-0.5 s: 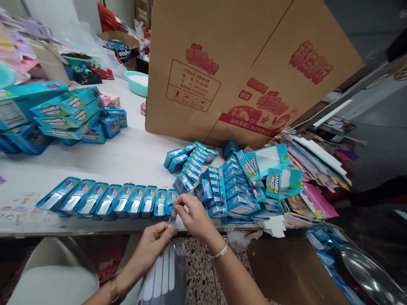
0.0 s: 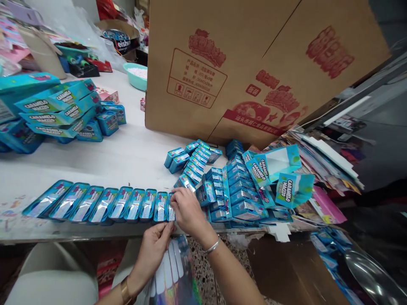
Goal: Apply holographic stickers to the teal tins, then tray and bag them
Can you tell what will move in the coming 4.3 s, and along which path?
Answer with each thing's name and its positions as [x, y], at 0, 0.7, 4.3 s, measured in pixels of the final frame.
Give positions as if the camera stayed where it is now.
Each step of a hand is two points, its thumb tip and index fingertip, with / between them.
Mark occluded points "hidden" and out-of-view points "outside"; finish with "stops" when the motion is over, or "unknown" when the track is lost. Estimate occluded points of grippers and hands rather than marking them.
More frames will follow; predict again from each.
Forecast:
holographic sticker sheet: [170, 275] outside [165, 135]
row of teal tins: [105, 204] [104, 213] [208, 147]
left hand: [176, 222]/[170, 240] [157, 254]/[162, 248] [214, 94]/[215, 106]
right hand: [173, 202]/[171, 204] [171, 215]/[179, 190] [268, 115]/[269, 115]

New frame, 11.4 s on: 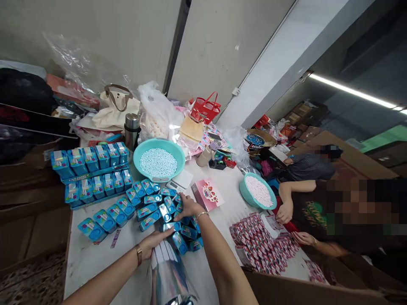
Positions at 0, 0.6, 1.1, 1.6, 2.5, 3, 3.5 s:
holographic sticker sheet: [169, 271] [150, 293] outside outside outside outside [126, 304]
bunch of teal tins: [172, 222] [162, 236] [113, 279] outside outside stops
bunch of teal tins: [148, 214] [148, 214] [148, 214] [148, 214] [148, 214] [140, 225] [141, 230]
left hand: [176, 227]/[176, 233] [163, 232]/[159, 240] [107, 295]/[102, 287] outside [117, 281]/[120, 259] [138, 246]/[134, 256] [133, 232]/[131, 249]
right hand: [176, 221]/[180, 193] [160, 224]/[177, 209] [118, 299]/[150, 262] outside [125, 260]/[142, 244] [153, 210]/[153, 207] [136, 213]/[144, 210]

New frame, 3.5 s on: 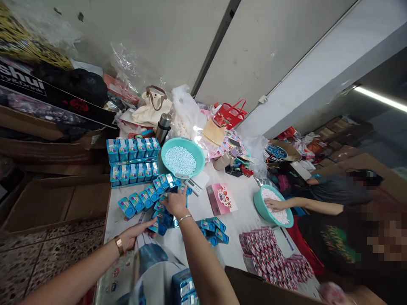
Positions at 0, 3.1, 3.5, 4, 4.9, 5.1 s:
holographic sticker sheet: [151, 273] outside outside outside outside [58, 293]
bunch of teal tins: [163, 216] [131, 270] stops
holographic sticker strip: hidden hidden hidden outside [104, 276] [121, 254]
left hand: [159, 216]/[155, 230] outside outside outside [83, 295]/[99, 283] [112, 262]/[104, 269]
right hand: [161, 200]/[167, 200] outside outside outside [111, 273]/[106, 277] [130, 250]/[128, 251]

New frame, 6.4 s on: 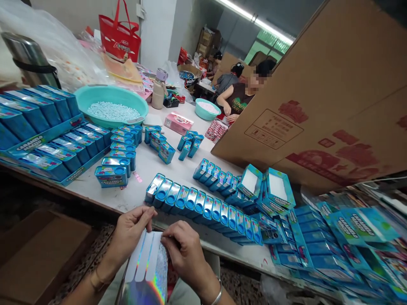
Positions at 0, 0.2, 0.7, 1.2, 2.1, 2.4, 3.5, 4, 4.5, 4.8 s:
holographic sticker sheet: [145, 269] [145, 268] [143, 265] [140, 259] [156, 259] [159, 288] outside outside outside [239, 298]
holographic sticker strip: hidden hidden [151, 249] [159, 201] [162, 191] stops
left hand: [154, 209]/[151, 225] [154, 208]/[150, 226] [151, 206]/[148, 221] [155, 207]/[157, 217] [160, 203]/[155, 215] [158, 214]/[161, 218] [243, 268]/[239, 244] outside/[277, 289] [253, 283]/[242, 289] [243, 256]/[238, 249]
right hand: [164, 238]/[161, 241] [165, 239]/[160, 234] [164, 234]/[159, 238] [163, 190]/[161, 194] [168, 182]/[164, 175] [178, 264]/[181, 242] outside [304, 302]/[294, 282] [312, 297]/outside [258, 275]/[257, 273]

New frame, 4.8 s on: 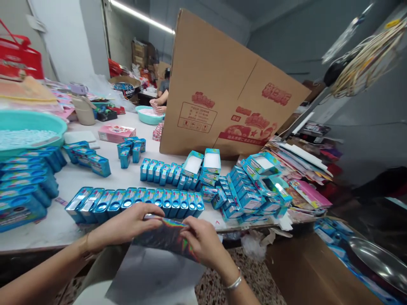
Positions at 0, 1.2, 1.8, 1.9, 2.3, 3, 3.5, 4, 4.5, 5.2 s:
holographic sticker sheet: [162, 258] [156, 249] [155, 246] [156, 244] [152, 254] [143, 247] [149, 241] [150, 257] [148, 258] [153, 248]
holographic sticker strip: hidden hidden hidden [144, 238] [144, 200] [139, 209] [141, 206] [140, 200] stops
left hand: [160, 223]/[163, 221] [144, 222]/[143, 212] [141, 217]/[144, 213] [140, 217]/[144, 215] [137, 232]/[141, 224] [136, 208]/[143, 221] [139, 205]/[144, 221] [137, 208]/[142, 221] [136, 231]/[142, 219] [138, 225]/[141, 218]
right hand: [185, 234]/[183, 232] [150, 234]/[148, 223] [149, 231]/[143, 232] [149, 227]/[144, 230] [139, 191]/[141, 196] [139, 194]/[138, 197] [139, 194]/[137, 193] [140, 188]/[137, 183] [152, 245]/[144, 237] [153, 220]/[149, 225]

